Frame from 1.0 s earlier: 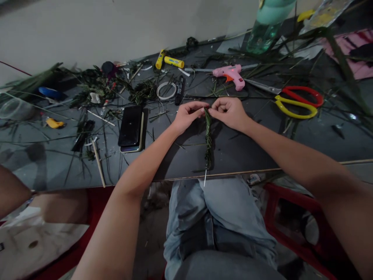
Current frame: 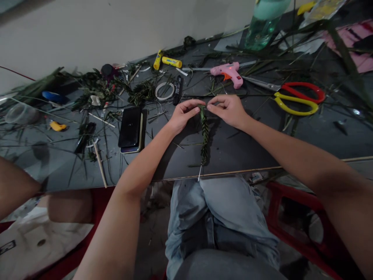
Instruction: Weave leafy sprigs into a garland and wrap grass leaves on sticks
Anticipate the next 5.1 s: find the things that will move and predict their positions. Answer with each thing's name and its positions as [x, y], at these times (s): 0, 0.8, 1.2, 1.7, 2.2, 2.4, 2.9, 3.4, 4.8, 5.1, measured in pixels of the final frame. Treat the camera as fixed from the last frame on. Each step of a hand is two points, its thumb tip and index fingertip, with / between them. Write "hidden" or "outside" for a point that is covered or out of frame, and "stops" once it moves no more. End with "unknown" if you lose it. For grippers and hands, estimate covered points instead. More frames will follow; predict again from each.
woven green leaf garland on a stick: [205, 138] [198, 134] [198, 134] [199, 133] [204, 137] [206, 138] [208, 135] [210, 130] [213, 126] [212, 127]
left hand: [201, 109]/[204, 105] [201, 109]/[202, 103] [202, 110]/[203, 103] [205, 112]/[205, 108] [205, 113]/[205, 108] [205, 110]/[203, 106] [206, 111]/[204, 107] [200, 107]/[204, 100] [210, 115]/[207, 111] [211, 114]/[204, 111]
right hand: [203, 108]/[208, 108] [205, 115]/[206, 107] [206, 110]/[206, 107] [209, 107]/[207, 109] [210, 106]/[207, 98] [208, 104]/[212, 105] [204, 104]/[209, 113] [204, 105]/[209, 107] [210, 95]/[210, 95] [204, 106]/[207, 101]

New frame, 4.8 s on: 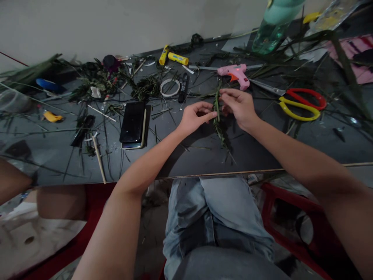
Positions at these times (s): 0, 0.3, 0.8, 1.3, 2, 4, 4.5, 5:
woven green leaf garland on a stick: [219, 126] [218, 126] [224, 122] [219, 133] [220, 135] [206, 134] stops
left hand: [218, 114]/[214, 110] [219, 113]/[211, 111] [209, 105]/[210, 99] [213, 108]/[213, 105] [214, 108]/[217, 108] unknown
right hand: [219, 94]/[218, 95] [213, 105]/[214, 100] [212, 107]/[213, 111] [210, 118]/[209, 107] [212, 106]/[214, 104] [212, 110]/[213, 107] stops

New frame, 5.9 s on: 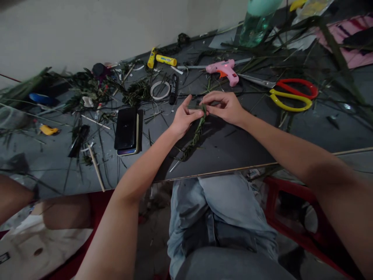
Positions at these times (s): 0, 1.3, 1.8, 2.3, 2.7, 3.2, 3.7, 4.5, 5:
left hand: [205, 110]/[196, 93] [204, 105]/[201, 108] [201, 102]/[201, 101] [200, 102]/[197, 105] [205, 106]/[201, 110] [203, 105]/[201, 110] [204, 108]/[204, 108] [143, 120]/[128, 121] unknown
right hand: [203, 110]/[200, 105] [200, 111]/[208, 112] [201, 112]/[206, 111] [201, 112]/[206, 112] [201, 114]/[206, 112] [201, 112]/[207, 111] [202, 106]/[206, 106] stops

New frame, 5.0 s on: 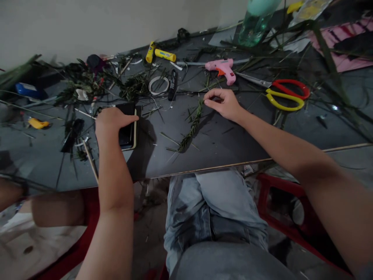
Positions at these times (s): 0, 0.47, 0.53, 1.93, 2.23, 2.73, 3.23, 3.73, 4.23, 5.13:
woven green leaf garland on a stick: [194, 128] [193, 127] [193, 127] [186, 127] [187, 127] [188, 127] [191, 123] [194, 125] [200, 126] [194, 114]
pink hot glue gun: [223, 67] [223, 67] [223, 67] [225, 53] [226, 16] [209, 61] [212, 63] stops
right hand: [201, 103]/[204, 102] [200, 104]/[205, 103] [201, 104]/[205, 103] [223, 73]/[233, 60] [230, 44]/[241, 35] [199, 71]/[206, 69] [199, 102]/[200, 99] [199, 105]/[202, 105] [203, 87]/[205, 85] [191, 105]/[195, 104]

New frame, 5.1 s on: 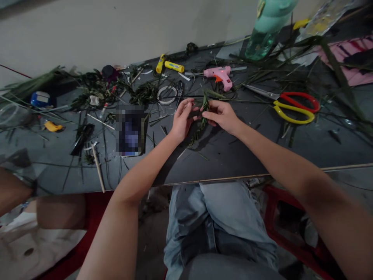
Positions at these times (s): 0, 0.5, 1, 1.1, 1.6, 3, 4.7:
woven green leaf garland on a stick: [201, 124] [201, 126] [199, 125] [200, 125] [200, 124] [198, 123] [195, 119]
pink hot glue gun: [220, 75] [220, 75] [220, 75] [220, 75] [220, 75] [220, 75] [246, 74]
left hand: [193, 102]/[196, 103] [203, 110]/[203, 110] [202, 109]/[202, 107] [203, 110]/[203, 107] [203, 111]/[201, 106] [203, 111]/[201, 105] [198, 108]/[190, 105]
right hand: [199, 116]/[202, 114] [203, 113]/[205, 118] [202, 112]/[212, 111] [202, 111]/[217, 110] [204, 107]/[208, 108] [209, 100]/[211, 103] [227, 92]/[239, 89]

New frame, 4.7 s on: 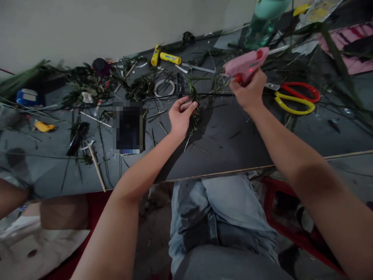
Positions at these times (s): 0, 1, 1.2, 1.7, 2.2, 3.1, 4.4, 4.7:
pink hot glue gun: [246, 64] [226, 79] [225, 79] [222, 80] [224, 80] [231, 56] [224, 60] [224, 60]
left hand: [197, 101]/[189, 99] [199, 100]/[184, 106] [197, 101]/[184, 106] [197, 99]/[183, 106] [193, 99]/[181, 106] [194, 102]/[183, 109] [198, 103]/[190, 103] [198, 104]/[190, 103]
right hand: [226, 84]/[239, 81] [220, 88]/[223, 80] [219, 88]/[222, 76] [219, 87]/[217, 73] [221, 87]/[224, 62] [213, 75]/[214, 68] [220, 71]/[216, 80] [212, 78]/[213, 83]

